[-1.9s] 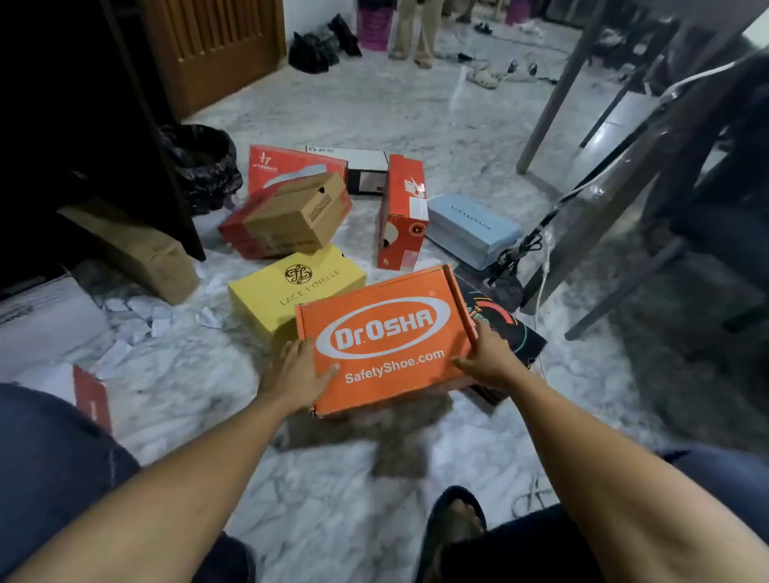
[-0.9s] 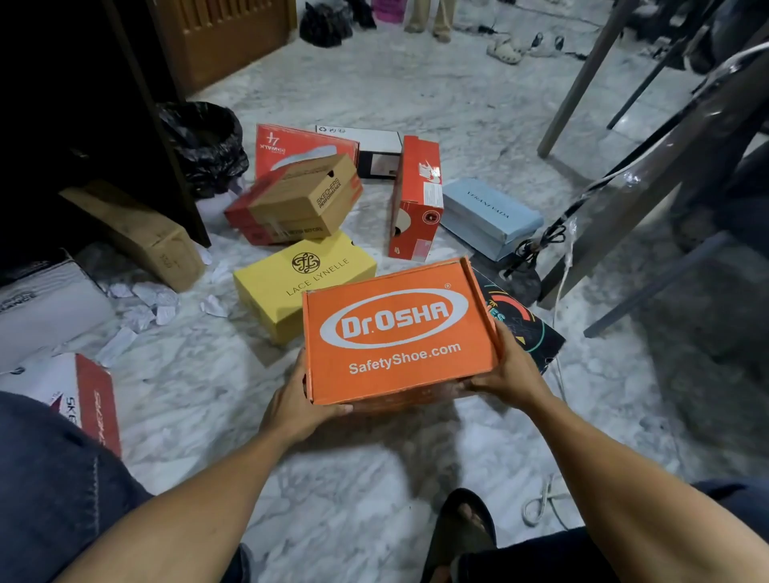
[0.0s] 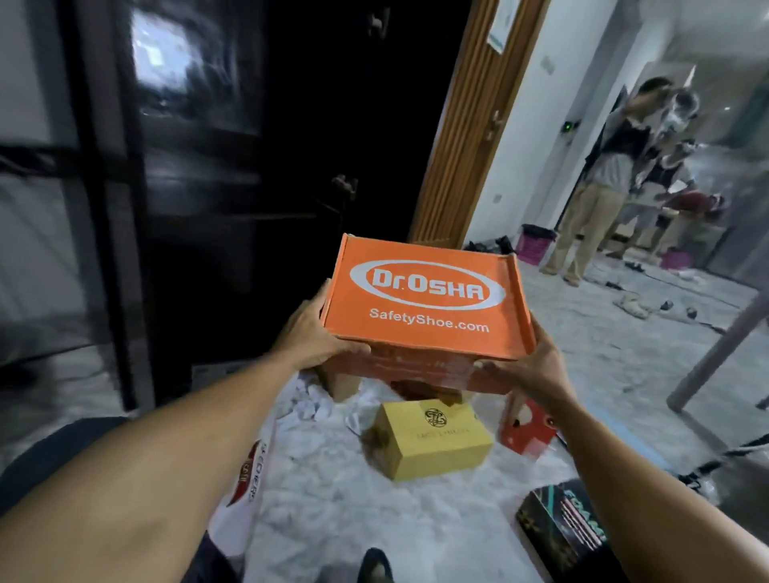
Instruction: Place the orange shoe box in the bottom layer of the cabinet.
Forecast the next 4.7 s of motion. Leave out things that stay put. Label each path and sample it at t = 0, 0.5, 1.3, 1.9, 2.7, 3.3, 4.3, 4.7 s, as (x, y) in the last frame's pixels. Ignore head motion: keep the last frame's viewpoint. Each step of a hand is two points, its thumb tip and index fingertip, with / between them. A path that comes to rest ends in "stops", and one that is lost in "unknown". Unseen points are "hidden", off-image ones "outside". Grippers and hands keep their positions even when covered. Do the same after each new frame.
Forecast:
orange Dr. Osha shoe box: (428, 309) (322, 291) (215, 316) (192, 316) (191, 331) (179, 322) (172, 314) (172, 314)
left hand: (372, 351)/(326, 276) (296, 321)/(243, 264) (206, 327)/(170, 312) (187, 330)/(141, 320) (176, 334)/(138, 334) (175, 340)/(136, 327) (246, 298)/(215, 289) (337, 255)/(306, 234)
right hand: (473, 362)/(510, 307) (375, 320)/(401, 278) (265, 309)/(278, 286) (255, 315)/(260, 303) (246, 318)/(264, 303) (232, 321)/(250, 298) (283, 301)/(295, 280) (386, 284)/(404, 256)

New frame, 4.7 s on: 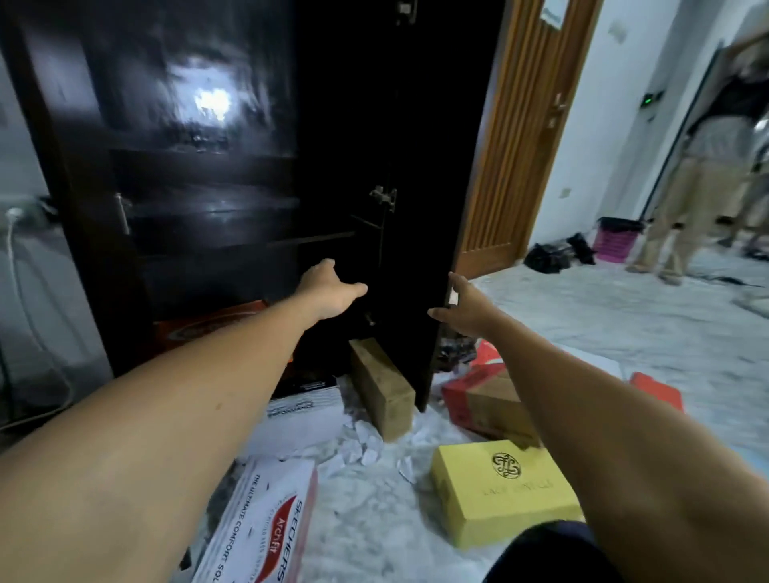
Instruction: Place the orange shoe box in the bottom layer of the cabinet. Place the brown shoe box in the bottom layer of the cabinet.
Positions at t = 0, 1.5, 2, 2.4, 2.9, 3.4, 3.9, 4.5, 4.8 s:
brown and red Skechers shoe box: (487, 405) (526, 390) (514, 392) (515, 394) (543, 388) (585, 298) (335, 238) (273, 326) (253, 327)
left hand: (365, 280)/(331, 257) (478, 395)/(475, 385) (472, 407)/(451, 379) (482, 402)/(456, 379) (500, 401)/(491, 372) (510, 318)/(449, 244) (275, 267)/(250, 216) (256, 366)/(217, 339) (240, 351)/(197, 338)
right hand: (431, 311)/(453, 273) (530, 413)/(564, 393) (526, 408)/(549, 389) (538, 405)/(562, 397) (578, 410)/(613, 391) (636, 342)/(669, 297) (412, 258)/(459, 207) (313, 338)/(325, 314) (288, 328)/(309, 314)

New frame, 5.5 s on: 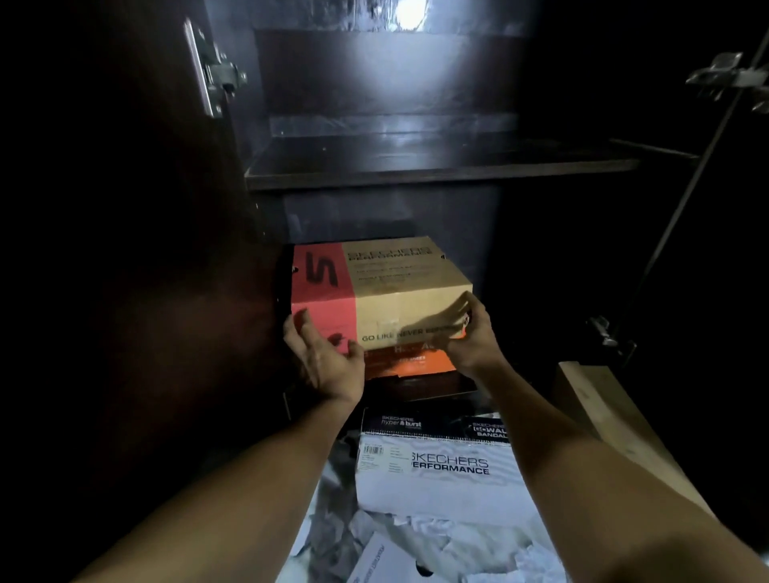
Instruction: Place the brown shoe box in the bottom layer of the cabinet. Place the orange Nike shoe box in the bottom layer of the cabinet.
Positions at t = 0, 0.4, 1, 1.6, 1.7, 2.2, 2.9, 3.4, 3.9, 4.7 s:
brown and red Skechers shoe box: (375, 291) (365, 279) (354, 280) stops
left hand: (352, 343)/(305, 312) (357, 328)/(315, 293) (395, 336)/(372, 311) unknown
right hand: (422, 343)/(457, 298) (410, 333)/(428, 286) (476, 340)/(489, 303) unknown

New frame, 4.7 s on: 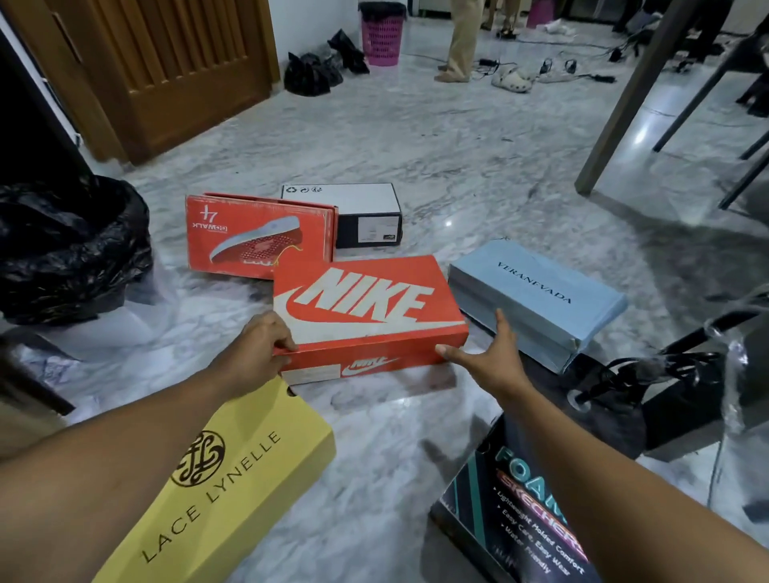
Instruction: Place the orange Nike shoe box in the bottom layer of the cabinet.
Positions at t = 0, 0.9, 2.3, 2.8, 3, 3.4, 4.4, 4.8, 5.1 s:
orange Nike shoe box: (367, 316) (388, 310) hidden outside hidden hidden hidden hidden hidden
left hand: (282, 361)/(292, 358) (326, 347)/(295, 277) unknown
right hand: (439, 347)/(499, 308) (447, 356)/(472, 313) unknown

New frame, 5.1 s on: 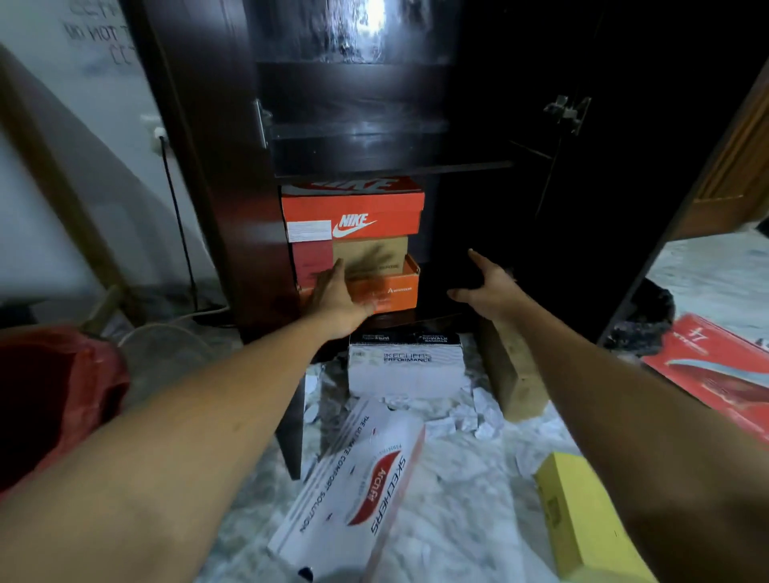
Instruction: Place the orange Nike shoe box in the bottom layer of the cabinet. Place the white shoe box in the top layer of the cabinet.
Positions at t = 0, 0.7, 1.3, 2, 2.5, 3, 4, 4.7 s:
white and red Skechers Arch Fit shoe box: (352, 490) (353, 497) (382, 505) (407, 518) (415, 506) (484, 332) (525, 146) (505, 165)
left hand: (378, 305)/(343, 259) (369, 564)/(289, 525) outside/(298, 521) (375, 579)/(305, 501) (383, 563)/(323, 485) (433, 382)/(355, 295) (464, 135)/(425, 78) (463, 130)/(435, 104)
right hand: (448, 294)/(470, 254) (389, 492)/(414, 439) (419, 514)/(458, 442) (451, 549)/(487, 476) (459, 541)/(491, 471) (584, 396)/(622, 306) (594, 153)/(667, 117) (542, 155)/(598, 145)

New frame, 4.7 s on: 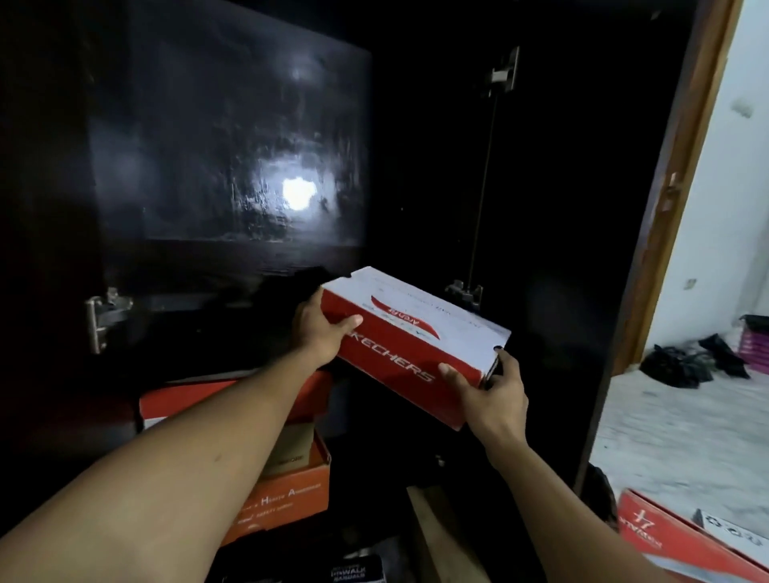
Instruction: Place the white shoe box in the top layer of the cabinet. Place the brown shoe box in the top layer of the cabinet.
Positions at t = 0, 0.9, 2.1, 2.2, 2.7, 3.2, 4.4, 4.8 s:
white and red Skechers Arch Fit shoe box: (412, 344) (413, 303) (408, 296) stops
plain brown shoe box with diamond logo: (442, 537) (442, 537) (442, 537) (442, 537) (444, 575) outside outside outside
left hand: (361, 319)/(333, 291) (409, 325)/(395, 314) (396, 489)/(380, 456) (413, 512)/(398, 480) (417, 561)/(432, 533) outside/(444, 554) outside/(349, 561) outside/(350, 494)
right hand: (441, 359)/(495, 342) (443, 327)/(448, 309) (466, 510)/(474, 493) (470, 553)/(482, 537) outside outside outside outside

